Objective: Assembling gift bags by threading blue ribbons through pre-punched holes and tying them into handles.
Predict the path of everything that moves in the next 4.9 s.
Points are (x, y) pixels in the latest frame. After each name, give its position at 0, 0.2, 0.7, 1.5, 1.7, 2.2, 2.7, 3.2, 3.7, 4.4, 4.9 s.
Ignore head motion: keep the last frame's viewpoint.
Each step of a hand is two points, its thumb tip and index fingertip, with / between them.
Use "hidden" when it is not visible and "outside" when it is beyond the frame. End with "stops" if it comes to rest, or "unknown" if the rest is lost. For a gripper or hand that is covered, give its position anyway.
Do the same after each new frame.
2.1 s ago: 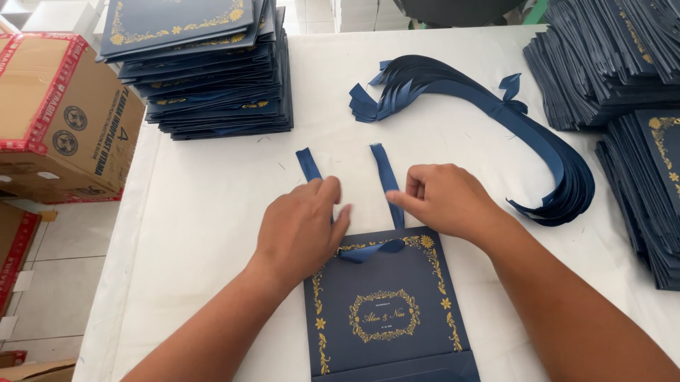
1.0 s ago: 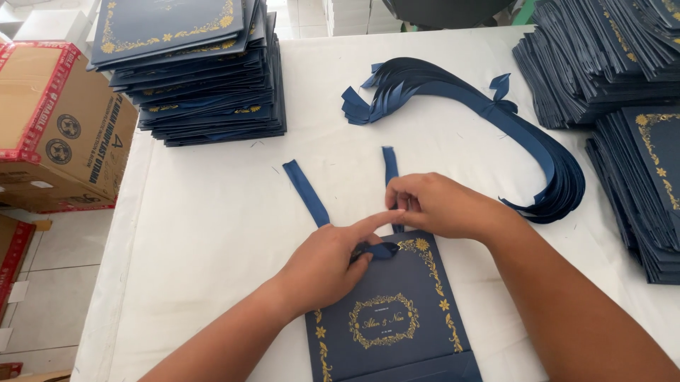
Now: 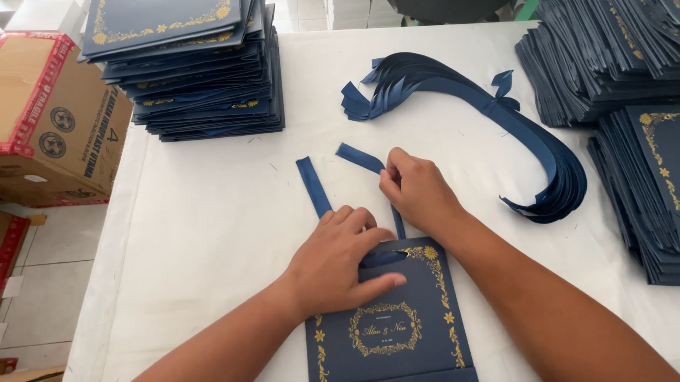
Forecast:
blue satin ribbon: (397, 221) (388, 219) (375, 250) (382, 225) (386, 222) (387, 214) (392, 212) (375, 219) (377, 219) (358, 225) (364, 222)
left hand: (404, 283)/(388, 243) (348, 212)/(324, 223) (326, 227)/(317, 229) (339, 176)/(310, 187) (332, 176)/(324, 182) (346, 144)/(359, 152) (364, 177)/(358, 139) (356, 164)/(389, 122) (384, 192)/(366, 129) (359, 185)/(350, 177) (358, 190)/(354, 181)
right hand: (386, 169)/(393, 181) (386, 173)/(411, 200) (384, 214)/(404, 227) (364, 187)/(374, 182) (368, 181)/(370, 180) (374, 176)/(367, 164) (385, 173)/(381, 171) (363, 188)/(361, 191) (362, 188)/(370, 181) (355, 198)/(354, 189) (357, 199)/(358, 196)

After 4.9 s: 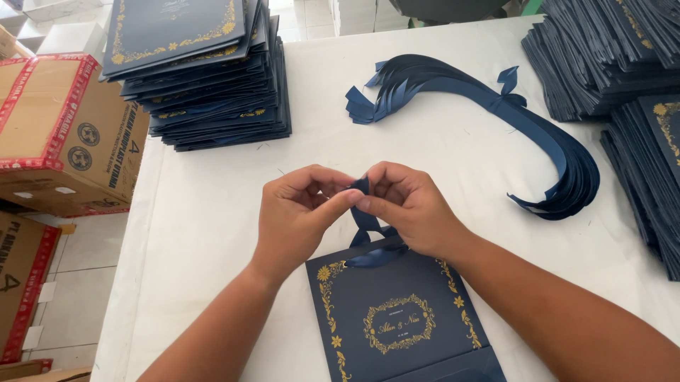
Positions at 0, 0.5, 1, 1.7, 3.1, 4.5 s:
blue satin ribbon: (365, 223) (367, 234) (370, 237) (357, 231) (357, 218) (346, 205)
left hand: (358, 192)/(354, 182) (355, 220)/(357, 198) (370, 243)/(371, 221) (351, 185)/(350, 178) (320, 164)/(328, 163) (333, 218)/(318, 152)
right hand: (359, 201)/(360, 198) (359, 219)/(360, 213) (356, 239)/(363, 235) (345, 208)/(352, 203) (356, 195)/(365, 187) (351, 199)/(356, 213)

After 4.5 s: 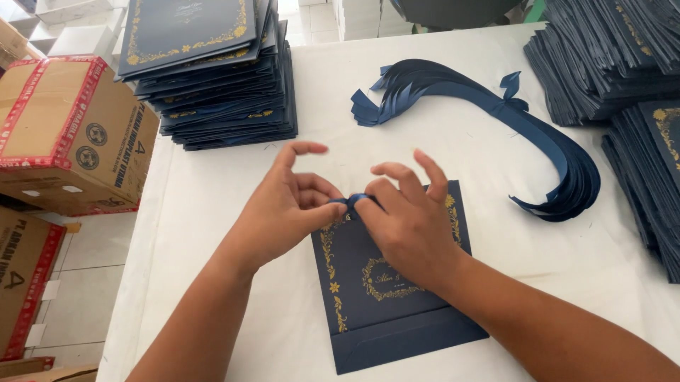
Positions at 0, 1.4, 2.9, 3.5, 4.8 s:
blue satin ribbon: (354, 204) (357, 210) (371, 209) (375, 216) (380, 242)
left hand: (341, 216)/(327, 152) (338, 194)/(326, 138) (365, 205)/(364, 199) (369, 212)/(370, 211) (371, 242)/(378, 235)
right hand: (359, 198)/(363, 212) (361, 203)/(354, 196) (374, 198)/(374, 187) (379, 215)/(379, 206) (375, 238)/(382, 233)

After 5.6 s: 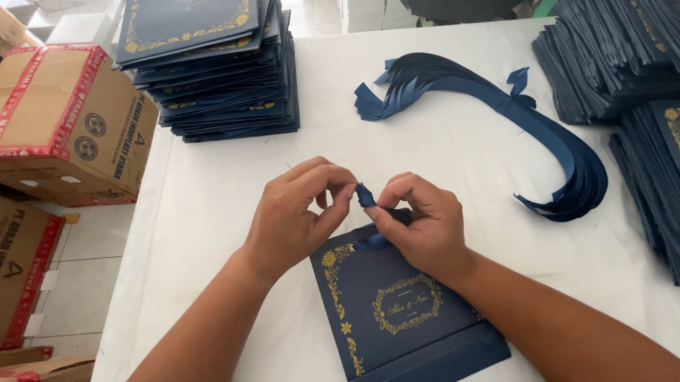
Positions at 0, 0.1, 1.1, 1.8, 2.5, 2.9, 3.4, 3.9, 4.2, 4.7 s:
blue satin ribbon: (370, 212) (371, 213) (378, 211) (366, 233) (373, 213) stops
left hand: (352, 187)/(359, 186) (352, 186)/(360, 185) (396, 227)/(396, 181) (365, 190)/(381, 207) (368, 193)/(379, 222) (375, 189)/(382, 205) (370, 188)/(377, 203) (375, 197)/(382, 213) (373, 193)/(381, 207) (370, 192)/(377, 207)
right hand: (371, 206)/(383, 205) (373, 205)/(381, 204) (375, 193)/(379, 187) (382, 191)/(385, 173) (398, 180)/(396, 188) (380, 195)/(382, 180) (391, 181)/(391, 179) (378, 196)/(384, 191) (389, 199)/(396, 193) (389, 193)/(383, 193)

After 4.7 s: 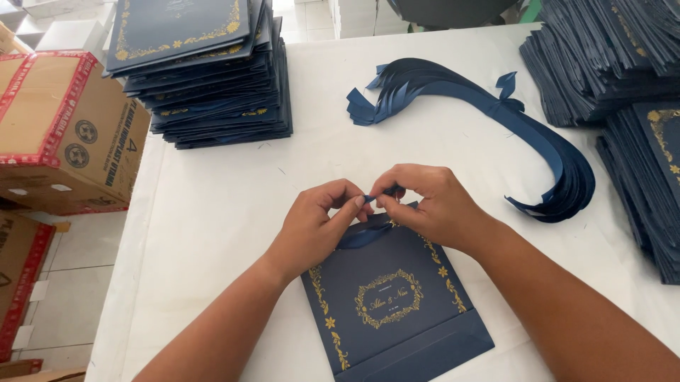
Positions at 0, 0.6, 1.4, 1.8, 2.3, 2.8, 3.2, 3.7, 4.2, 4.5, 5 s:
navy gift bag with gold floral border: (391, 300) (391, 300) (391, 300) (391, 300) (391, 300) (391, 300) (406, 303) (417, 284) (442, 287) (450, 304) (445, 314)
blue satin ribbon: (370, 218) (369, 216) (371, 219) (355, 204) (380, 217) (384, 227) (411, 219) (488, 315) (438, 287) (454, 280) (440, 304)
left hand: (362, 196)/(370, 211) (361, 193)/(367, 208) (371, 199)/(375, 214) (368, 215)/(340, 180) (398, 226)/(385, 185) (395, 220)/(403, 217) (367, 280)/(346, 233) (420, 366)/(408, 353) outside/(409, 308) outside/(431, 355) outside/(413, 317)
right hand: (381, 197)/(376, 197) (388, 190)/(391, 186) (385, 197)/(382, 194) (378, 194)/(372, 186) (408, 196)/(397, 193) (407, 210)/(403, 207) (458, 186)/(446, 177) (503, 226)/(497, 234) outside/(446, 333) (441, 358)/(463, 368) (468, 327)/(440, 246)

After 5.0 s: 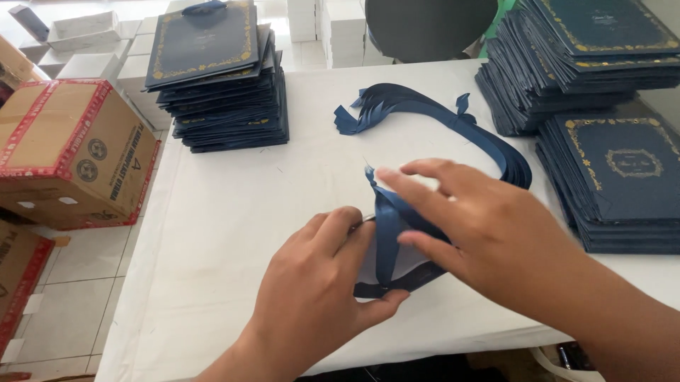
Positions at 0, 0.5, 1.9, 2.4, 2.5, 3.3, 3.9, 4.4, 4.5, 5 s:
navy gift bag with gold floral border: (406, 263) (405, 242) (375, 254) (379, 249) (382, 249) stops
blue satin ribbon: (387, 221) (383, 257) hidden hidden hidden hidden hidden hidden hidden hidden
blue satin ribbon: hidden hidden hidden (475, 132) (479, 135) (379, 222) (443, 173) (447, 173) (443, 167) (448, 160)
left hand: (402, 288)/(370, 233) (404, 281)/(378, 225) (342, 205)/(358, 186) (365, 210)/(366, 188) (362, 203)/(366, 183) (379, 231)/(379, 212) (362, 213)/(371, 212) (341, 192)/(351, 182) (342, 190)/(351, 181) (349, 191)/(357, 193)
right hand: (407, 238)/(384, 179) (398, 265)/(399, 269) (458, 140)/(471, 130) (476, 131)/(480, 132) (482, 126)/(483, 128) (385, 223)/(404, 236) (345, 221)/(340, 171) (361, 191)/(359, 187) (360, 200)/(361, 192) (361, 195)/(356, 187)

